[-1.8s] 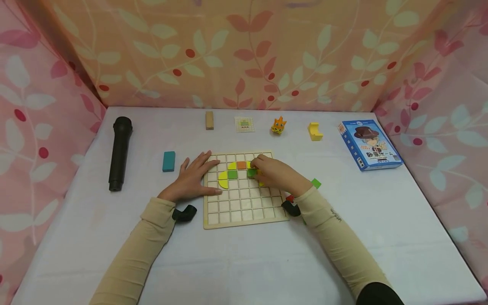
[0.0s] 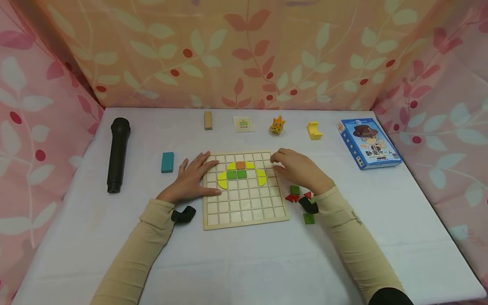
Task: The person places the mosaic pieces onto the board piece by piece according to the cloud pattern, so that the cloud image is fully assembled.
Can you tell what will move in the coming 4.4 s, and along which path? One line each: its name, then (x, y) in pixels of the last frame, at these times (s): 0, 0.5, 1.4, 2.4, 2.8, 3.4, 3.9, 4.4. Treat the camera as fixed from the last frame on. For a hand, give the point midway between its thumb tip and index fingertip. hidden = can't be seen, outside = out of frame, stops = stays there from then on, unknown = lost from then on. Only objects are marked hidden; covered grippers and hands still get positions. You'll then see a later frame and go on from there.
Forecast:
green square tile: (314, 182) (314, 182) (305, 174) (255, 172) stops
right hand: (272, 168) (311, 180) (305, 177) (255, 173) (253, 174) (260, 173) (294, 188) (294, 189)

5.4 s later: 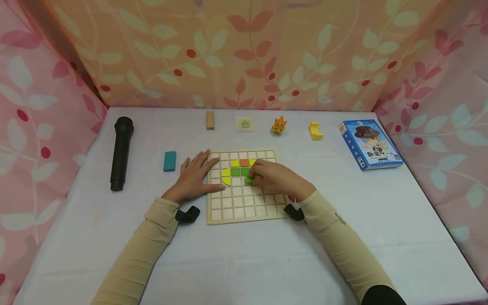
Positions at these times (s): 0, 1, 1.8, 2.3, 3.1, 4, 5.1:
green square tile: (249, 180) (235, 181) stops
green square tile: (309, 219) (309, 219) (309, 219) (308, 216) (263, 188) (245, 180) (246, 180)
right hand: (251, 182) (237, 184) (304, 201) (309, 219) (266, 191) (247, 184) (316, 202)

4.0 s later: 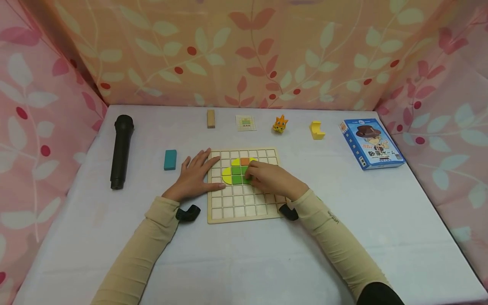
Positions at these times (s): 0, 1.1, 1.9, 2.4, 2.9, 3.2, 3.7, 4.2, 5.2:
green square tile: hidden (316, 201) (303, 193) (262, 182) (257, 178) stops
red triangle tile: (310, 194) (310, 194) (310, 194) (310, 194) (310, 194) (310, 194) (310, 194) (308, 194) (269, 183)
right hand: (248, 183) (317, 201) (304, 196) (263, 184) (258, 183) (258, 182) (304, 187) (310, 196) (269, 184)

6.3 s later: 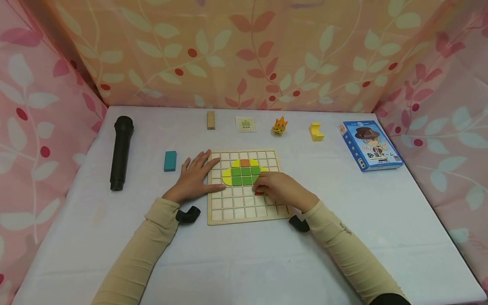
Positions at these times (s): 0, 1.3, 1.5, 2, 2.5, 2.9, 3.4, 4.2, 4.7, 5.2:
red triangle tile: hidden (299, 196) (298, 193) (296, 183) (259, 180) (249, 188) (248, 191) stops
red triangle tile: hidden (293, 196) (292, 193) (290, 184) (294, 185) (297, 187) (297, 187) (296, 187) (297, 186) (266, 181)
right hand: (255, 193) (292, 200) (291, 198) (289, 187) (255, 186) (246, 192) (246, 196) (294, 186) (295, 188) (265, 182)

